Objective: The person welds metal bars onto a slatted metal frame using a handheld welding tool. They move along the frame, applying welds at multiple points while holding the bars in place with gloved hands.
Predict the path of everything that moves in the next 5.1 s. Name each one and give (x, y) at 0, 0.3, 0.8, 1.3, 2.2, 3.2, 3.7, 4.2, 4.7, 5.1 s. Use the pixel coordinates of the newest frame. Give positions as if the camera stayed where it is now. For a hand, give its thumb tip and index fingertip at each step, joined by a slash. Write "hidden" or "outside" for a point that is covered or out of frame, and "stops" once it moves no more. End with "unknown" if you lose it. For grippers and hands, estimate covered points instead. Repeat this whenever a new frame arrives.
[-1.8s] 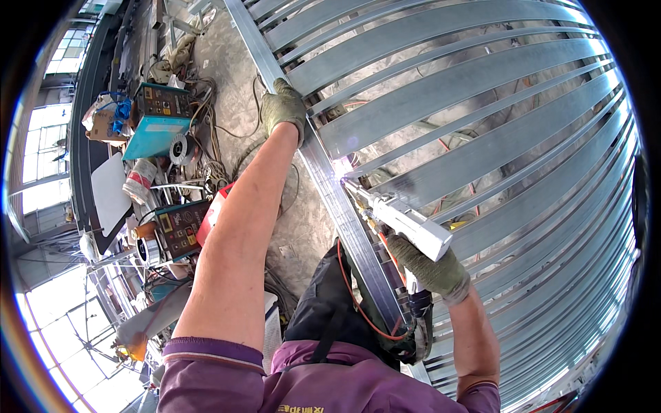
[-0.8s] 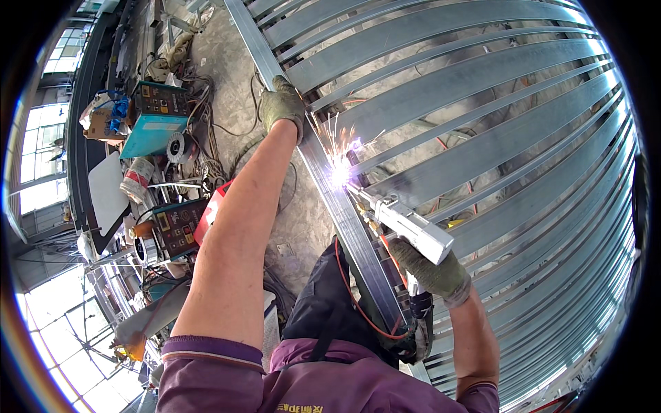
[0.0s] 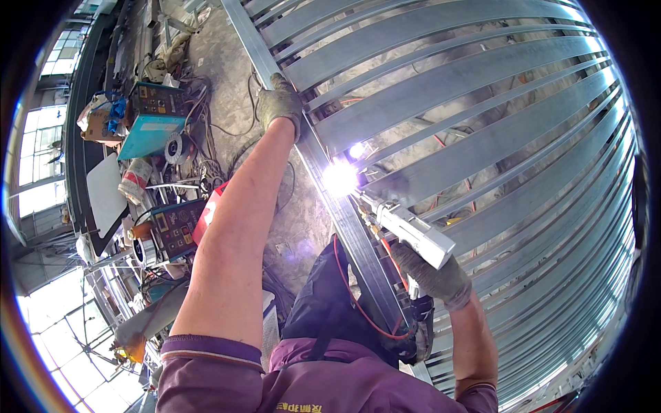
white handheld laser welding gun: (413, 232) (421, 243) (418, 248) (418, 248) (419, 252) (421, 257) (421, 260) (423, 262) (424, 265) (425, 267)
right hand: (398, 260)/(393, 238) (404, 267)/(401, 249) (403, 270)/(399, 254) (402, 271)/(397, 250) (403, 274)/(400, 252) (405, 281)/(404, 257) (407, 284)/(407, 260) (407, 285)/(407, 262) (408, 288)/(407, 265) (409, 290)/(408, 268)

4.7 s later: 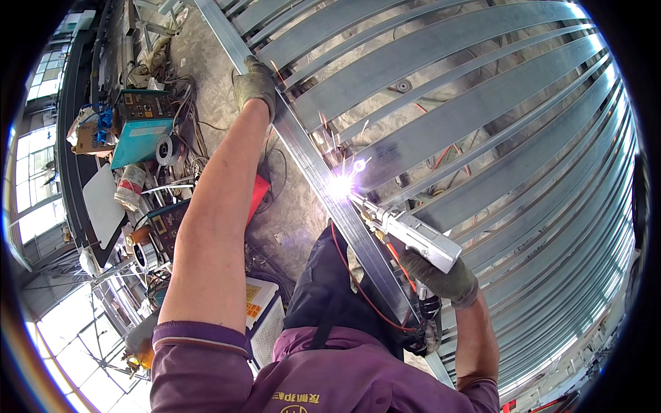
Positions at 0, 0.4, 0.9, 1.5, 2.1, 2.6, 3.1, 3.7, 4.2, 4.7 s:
white handheld laser welding gun: (419, 235) (421, 238) (422, 240) (422, 244) (424, 247) (424, 251) (431, 276) (474, 285) (442, 253) (435, 238)
left hand: (251, 61)/(255, 74) (251, 58)/(255, 74) (253, 57)/(261, 71) (251, 57)/(253, 74) (251, 57)/(260, 74) (253, 55)/(256, 72) (252, 53)/(261, 65) (292, 136)/(305, 133) (290, 145)/(299, 149) (289, 148)/(301, 152)
right hand: (405, 261)/(402, 237) (406, 264)/(403, 240) (407, 265)/(404, 244) (409, 268)/(407, 243) (409, 271)/(407, 249) (410, 275)/(407, 253) (411, 298)/(417, 281) (458, 315)/(456, 292) (429, 279)/(424, 260) (421, 261)/(414, 241)

